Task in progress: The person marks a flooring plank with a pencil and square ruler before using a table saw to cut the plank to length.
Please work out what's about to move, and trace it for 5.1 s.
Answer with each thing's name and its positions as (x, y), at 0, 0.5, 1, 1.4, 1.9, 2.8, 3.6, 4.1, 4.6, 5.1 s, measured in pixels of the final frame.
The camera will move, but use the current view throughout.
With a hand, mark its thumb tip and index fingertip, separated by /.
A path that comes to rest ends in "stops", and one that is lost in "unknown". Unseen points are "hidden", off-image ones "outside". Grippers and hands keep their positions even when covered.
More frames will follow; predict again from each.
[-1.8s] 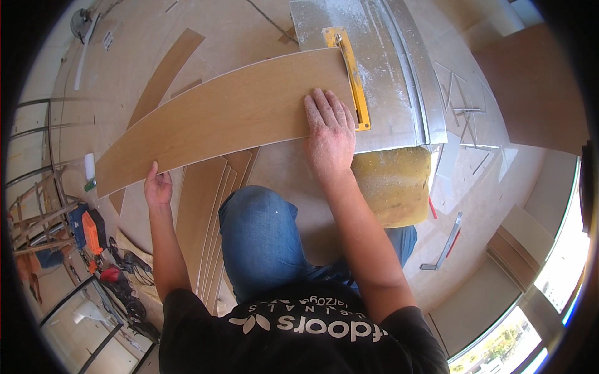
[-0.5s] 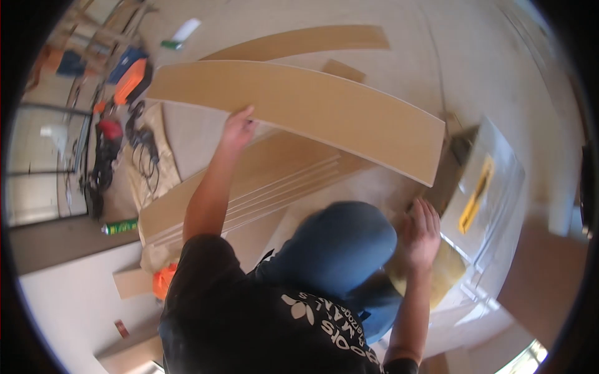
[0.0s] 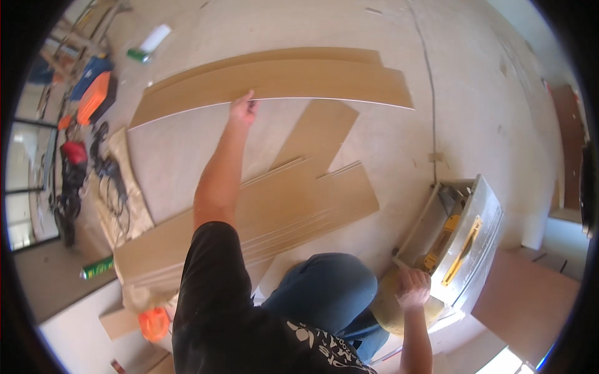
long light-oak flooring plank: (267, 82) (281, 57) (493, 193) stops
long light-oak flooring plank: (245, 208) (245, 208) (245, 208) (228, 221) (217, 252) (347, 161) (413, 142) stops
left hand: (252, 91)/(249, 90) (260, 76)/(256, 74) (254, 146)/(243, 133) (266, 210)/(245, 188) (220, 250)/(213, 245) (221, 125)/(225, 119) (307, 83)/(307, 82) (307, 79)/(306, 76) stops
right hand: (403, 273)/(404, 269) (402, 277)/(401, 275) (403, 278)/(401, 276) (373, 255)/(375, 248) (336, 238)/(339, 242) (432, 232)/(443, 217) (460, 205)/(468, 196) stops

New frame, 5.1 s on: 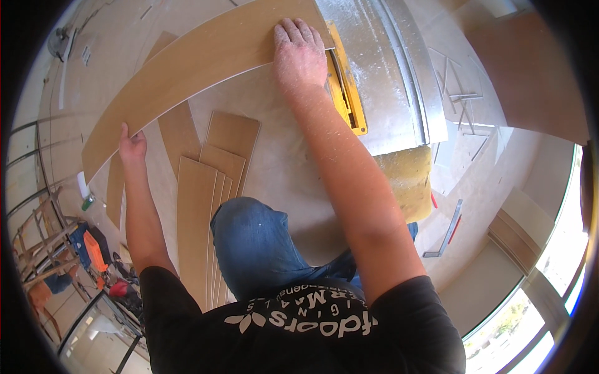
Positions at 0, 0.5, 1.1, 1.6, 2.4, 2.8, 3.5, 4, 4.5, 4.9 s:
long light-oak flooring plank: (184, 69) (184, 70) (184, 71) (185, 74) (186, 81) (187, 84) (189, 85) (191, 93) (191, 97) (191, 101)
left hand: (123, 123)/(125, 119) (123, 124)/(125, 120) (124, 125)/(124, 122) (125, 128)/(126, 125) (125, 133)/(126, 129) (126, 135)/(127, 131) (125, 139)/(128, 134) (127, 145)/(129, 139) (129, 149)/(130, 143) (129, 152)/(130, 146)
right hand: (282, 43)/(283, 27) (283, 45)/(282, 28) (284, 47)/(283, 28) (284, 50)/(284, 32) (288, 58)/(287, 39) (288, 61)/(288, 42) (289, 67)/(288, 46) (290, 75)/(290, 54) (294, 82)/(291, 60) (295, 88)/(293, 65)

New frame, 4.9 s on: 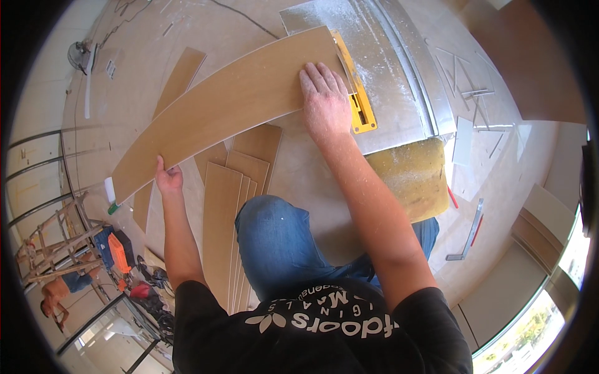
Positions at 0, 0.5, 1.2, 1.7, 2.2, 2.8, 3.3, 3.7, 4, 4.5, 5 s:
long light-oak flooring plank: (217, 108) (221, 111) (229, 119) (232, 122) (232, 126) (230, 130) (229, 130) (229, 129) (229, 130) (230, 132) (237, 143)
left hand: (159, 156)/(160, 151) (160, 162)/(162, 157) (162, 169)/(164, 163) (163, 175)/(166, 168) (165, 178)/(168, 172) stops
right hand: (309, 92)/(307, 72) (313, 99)/(310, 79) (315, 110)/(313, 88) (318, 119)/(315, 97) (320, 124)/(317, 101) (321, 128)/(318, 104) unknown

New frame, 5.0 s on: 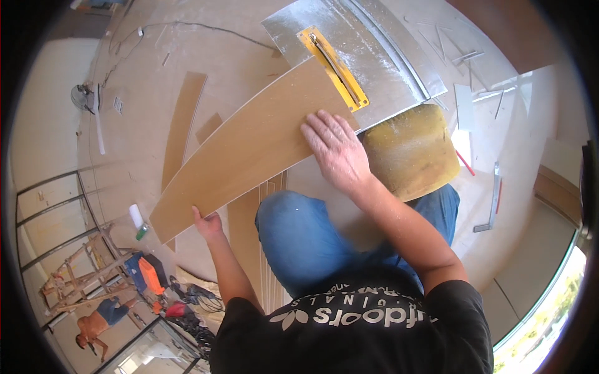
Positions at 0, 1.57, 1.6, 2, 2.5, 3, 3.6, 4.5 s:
long light-oak flooring plank: (248, 147) (144, 130) (144, 129) (147, 130) (165, 152) (175, 176) (183, 173) (177, 174)
left hand: (193, 206)/(195, 199) (112, 214)/(112, 203) (112, 214)/(112, 203) (117, 213)/(117, 205) (136, 213)/(136, 208) (157, 230)/(156, 228) (163, 230)/(162, 227) (184, 188)/(184, 188)
right hand: (322, 146)/(312, 123) (378, 209)/(374, 200) (377, 209)/(374, 200) (379, 208)/(375, 199) (380, 206)/(376, 197) (369, 205)/(365, 197) (374, 208)/(372, 203) (347, 199)/(346, 195)

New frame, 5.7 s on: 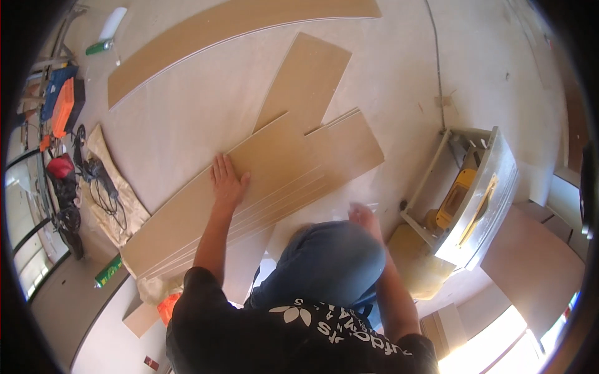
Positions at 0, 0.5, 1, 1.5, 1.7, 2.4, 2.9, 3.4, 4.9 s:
long light-oak flooring plank: (208, 194) (228, 246) (328, 314) outside hidden (518, 218) (513, 206) (510, 202) (509, 203)
left hand: (247, 174)/(226, 156) (256, 207)/(242, 188) (172, 221)/(177, 212) (202, 179)/(209, 172) (210, 176)/(217, 166) (284, 23)/(285, 22) (298, 17)/(296, 17) (295, 18)/(293, 15) (294, 16)/(291, 13)
right hand: (351, 213)/(353, 205) (328, 186)/(333, 177) (370, 190)/(369, 192) (459, 226)/(469, 211) (489, 220)/(502, 206) (473, 163)/(482, 153) stops

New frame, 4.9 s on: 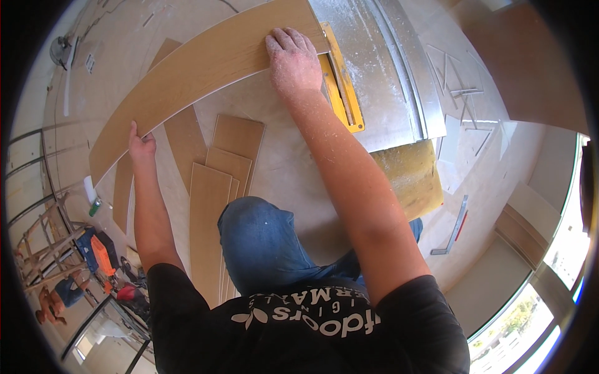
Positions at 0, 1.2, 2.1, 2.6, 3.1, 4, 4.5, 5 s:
long light-oak flooring plank: (189, 75) (190, 83) (190, 91) (194, 93) (193, 96) (194, 104) (196, 108) (197, 112)
left hand: (133, 122)/(134, 119) (136, 129)/(136, 126) (137, 134)/(139, 131) (138, 138)/(140, 135) (139, 141)/(141, 137) (140, 147)/(142, 144) (141, 151)/(144, 147) (143, 155)/(145, 151)
right hand: (279, 53)/(271, 37) (279, 62)/(276, 46) (283, 72)/(278, 54) (285, 77)/(278, 59) (287, 82)/(280, 63) (287, 89)/(283, 71) (290, 96)/(285, 76) (294, 103)/(286, 83)

